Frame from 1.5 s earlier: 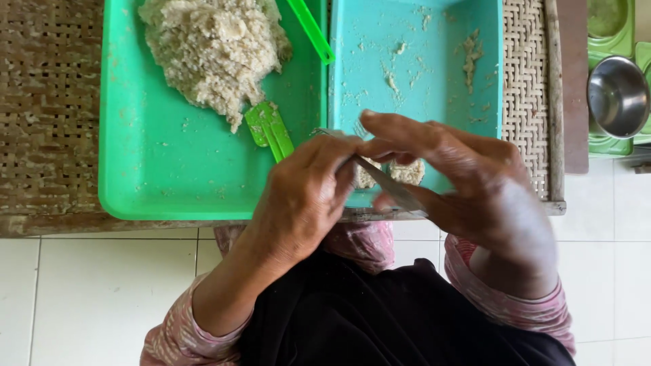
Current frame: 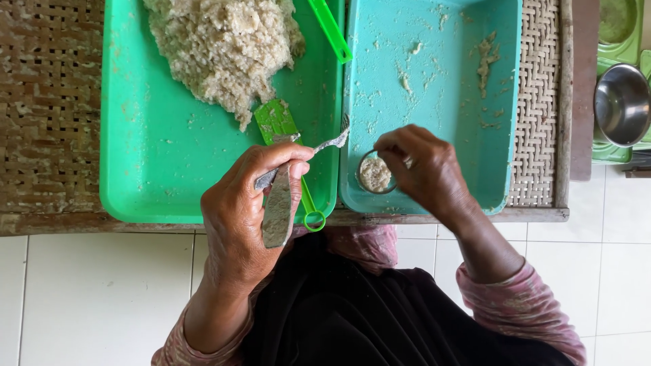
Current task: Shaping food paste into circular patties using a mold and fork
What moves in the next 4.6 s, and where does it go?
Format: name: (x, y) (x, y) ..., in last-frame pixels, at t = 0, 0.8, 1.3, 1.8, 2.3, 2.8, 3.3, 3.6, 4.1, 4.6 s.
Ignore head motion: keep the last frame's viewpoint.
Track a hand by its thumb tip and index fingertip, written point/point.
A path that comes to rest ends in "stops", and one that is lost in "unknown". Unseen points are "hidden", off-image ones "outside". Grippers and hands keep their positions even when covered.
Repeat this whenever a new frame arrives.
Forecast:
metal fork coated with paste: (313, 151) (316, 155) (308, 153) (285, 149) (281, 149) (257, 155) (208, 145) (191, 150) (167, 155) (137, 156)
darker metal fork: (282, 188) (274, 194) (261, 188) (228, 189) (217, 193) (195, 197) (138, 201) (120, 209) (91, 220) (58, 232)
metal ring mold: (377, 171) (372, 136) stops
metal ring mold: (419, 177) (419, 177) (419, 177) (421, 179) (427, 178) (412, 136) stops
green plastic spatula: (292, 163) (292, 163) (292, 163) (292, 163) (292, 163) (292, 163) (292, 163) (289, 149) (291, 89) (274, 85)
left hand: (306, 173)/(306, 154) (304, 172)/(306, 159) (299, 164)/(296, 153) (271, 161)/(268, 151) (263, 162)/(260, 154) (238, 167)/(232, 157) (184, 163)/(182, 149) (167, 169)/(164, 155) (140, 176)/(139, 163) (105, 184)/(104, 170)
right hand: (384, 149)/(381, 150) (388, 122)/(389, 120) (430, 158)/(419, 154) (439, 172)/(430, 157) (431, 161)/(427, 157) (429, 120)/(423, 115) (377, 125)/(377, 118) (289, 182)/(291, 145) (324, 81)/(306, 73) (301, 83)/(277, 71)

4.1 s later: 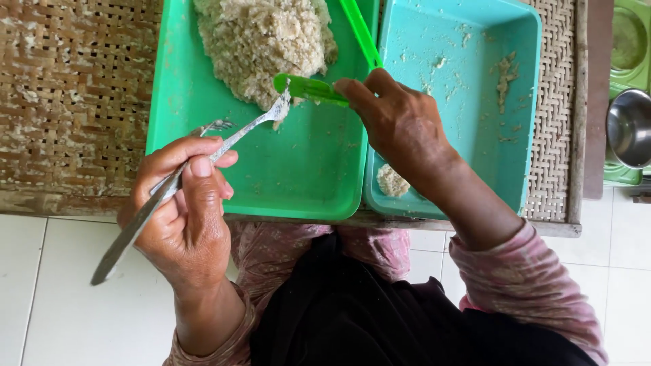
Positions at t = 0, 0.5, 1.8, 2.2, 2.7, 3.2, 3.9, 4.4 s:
metal fork coated with paste: (230, 142) (203, 141) (392, 160) (400, 161) (397, 159) (396, 156) (351, 136) (223, 135)
darker metal fork: (160, 194) (129, 203) (366, 186) (377, 182) (371, 179) (391, 173) (305, 164) (167, 177)
green plastic spatula: (337, 96) (317, 93) (450, 156) (459, 160) (455, 154) (467, 160) (475, 160) (366, 71)
left hand: (205, 159)/(205, 147) (173, 163)/(173, 151) (381, 182)/(389, 160) (392, 166)/(403, 162) (387, 165)/(397, 161) (384, 159)/(401, 153) (338, 148)/(339, 131) (201, 154)/(200, 139)
right hand: (358, 93)/(344, 84) (334, 94)/(313, 81) (455, 167)/(450, 154) (465, 167)/(452, 154) (458, 159)/(449, 149) (473, 165)/(464, 152) (493, 159)/(490, 148) (369, 65)/(354, 62)

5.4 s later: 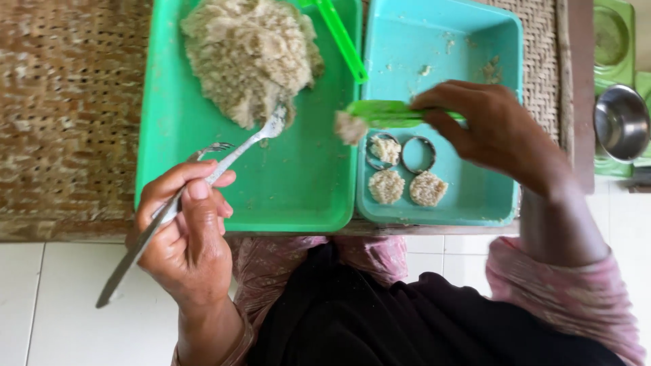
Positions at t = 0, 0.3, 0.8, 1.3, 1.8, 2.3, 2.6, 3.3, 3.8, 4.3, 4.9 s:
metal fork coated with paste: (226, 163) (361, 166) (431, 171) (439, 171) (425, 171) (243, 159) (216, 163) (205, 164) (224, 164) (426, 173) (440, 175)
darker metal fork: (163, 213) (319, 202) (416, 190) (423, 191) (402, 195) (186, 207) (163, 209) (150, 216) (164, 219) (411, 198) (431, 190)
green plastic spatula: (419, 114) (473, 156) (476, 169) (488, 171) (499, 165) (381, 103) (345, 84) (331, 106) (341, 125) (491, 170) (505, 176)
left hand: (207, 183)/(206, 169) (348, 182)/(350, 166) (421, 174)/(435, 169) (425, 178)/(438, 173) (413, 188)/(424, 168) (223, 180)/(221, 166) (197, 183)/(192, 170) (187, 186)/(178, 171) (202, 187)/(200, 175) (413, 192)/(433, 168) (432, 187)/(442, 172)
right hand: (425, 120)/(414, 111) (490, 157)/(482, 154) (486, 175)/(477, 168) (496, 177)/(486, 167) (506, 174)/(506, 161) (384, 97)/(375, 94) (348, 81)/(333, 78) (329, 100)/(314, 103) (343, 126)/(329, 122) (494, 172)/(490, 165) (509, 178)/(508, 169)

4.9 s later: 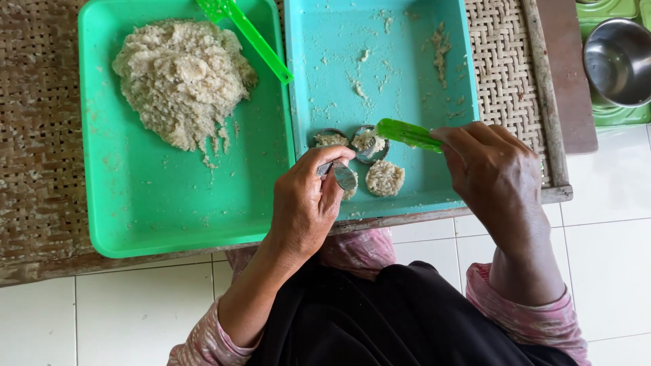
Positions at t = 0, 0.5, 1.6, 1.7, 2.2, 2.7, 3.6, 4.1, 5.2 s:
metal fork coated with paste: (348, 158) (323, 155) (225, 157) (276, 142) (317, 149) (340, 159) (316, 162) (337, 152) (323, 161)
darker metal fork: (342, 175) (288, 191) (203, 212) (294, 187) (499, 143) (417, 150) (424, 158) (423, 149) (417, 153)
green plastic spatula: (439, 142) (438, 141) (206, 183) stops
left hand: (345, 172)/(347, 155) (316, 169)/(315, 152) (227, 183)/(211, 162) (295, 181)/(291, 155) (313, 159)/(309, 133) (332, 171)/(332, 155) (303, 167)/(316, 161) (327, 156)/(335, 150) (309, 166)/(321, 158)
right hand: (444, 144)/(438, 134) (450, 139)/(438, 131) (272, 208)/(256, 136) (303, 260)/(293, 186) (539, 147)/(545, 136) (426, 144)/(433, 134) (440, 158)/(432, 152) (438, 148)/(428, 147) (438, 145)/(425, 149)

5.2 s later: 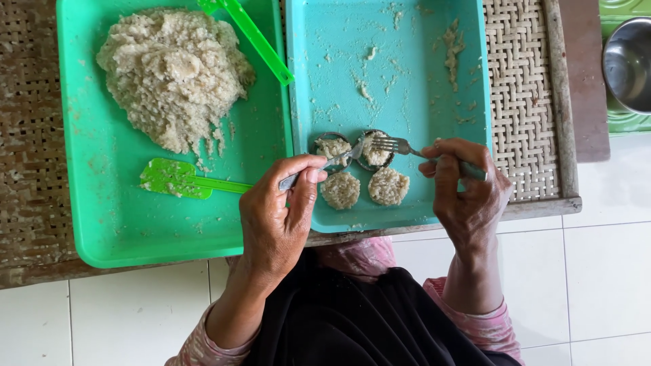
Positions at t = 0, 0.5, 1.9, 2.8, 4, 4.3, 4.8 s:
metal fork coated with paste: (325, 165) (329, 168) (335, 155) (314, 162) (340, 177) stops
darker metal fork: (427, 156) (418, 166) (439, 166) (423, 167) (428, 177) (435, 173) (433, 169)
left hand: (311, 169)/(323, 161) (314, 173)/(327, 167) (322, 159)/(332, 152) (297, 168)/(309, 158) (326, 179)/(338, 173) (322, 180)/(333, 173) (321, 179)/(332, 171)
right hand: (450, 149)/(436, 152) (431, 160)/(415, 165) (454, 167)/(438, 166) (437, 167)/(424, 168) (444, 175)/(430, 177) (456, 174)/(443, 172) (449, 169)/(436, 169)

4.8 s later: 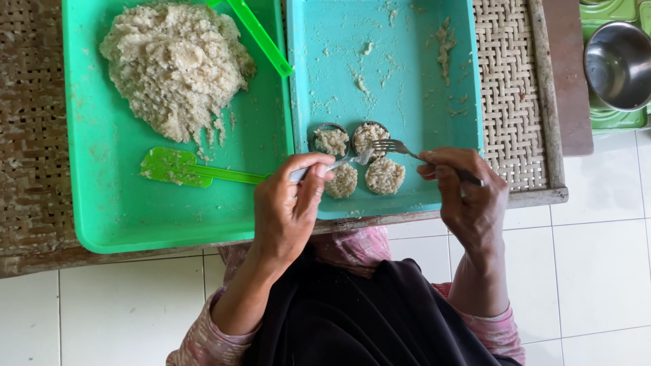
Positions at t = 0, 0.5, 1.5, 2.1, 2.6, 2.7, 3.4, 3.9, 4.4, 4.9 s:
metal fork coated with paste: (333, 166) (281, 162) (286, 159) (289, 169) (303, 177) (301, 179) (283, 175) (281, 169) (274, 169) (270, 169)
darker metal fork: (425, 160) (422, 149) (383, 141) (396, 153) (394, 149) (391, 153) (382, 154) (389, 156) (386, 158) (373, 160)
left hand: (318, 167)/(329, 161) (265, 167)/(278, 158) (273, 164)/(284, 156) (277, 175)/(288, 167) (292, 182)/(301, 175) (291, 184)/(301, 175) (273, 179)/(283, 170) (267, 174)/(280, 167) (260, 174)/(273, 165) (252, 177)/(265, 167)
right hand: (440, 158)/(428, 159) (443, 148)/(429, 147) (396, 138)/(381, 141) (410, 145)/(398, 143) (410, 146)/(394, 146) (400, 150)/(386, 151) (400, 152)/(386, 154) (406, 154)/(391, 157) (401, 157)/(391, 160) (386, 159)/(378, 162)

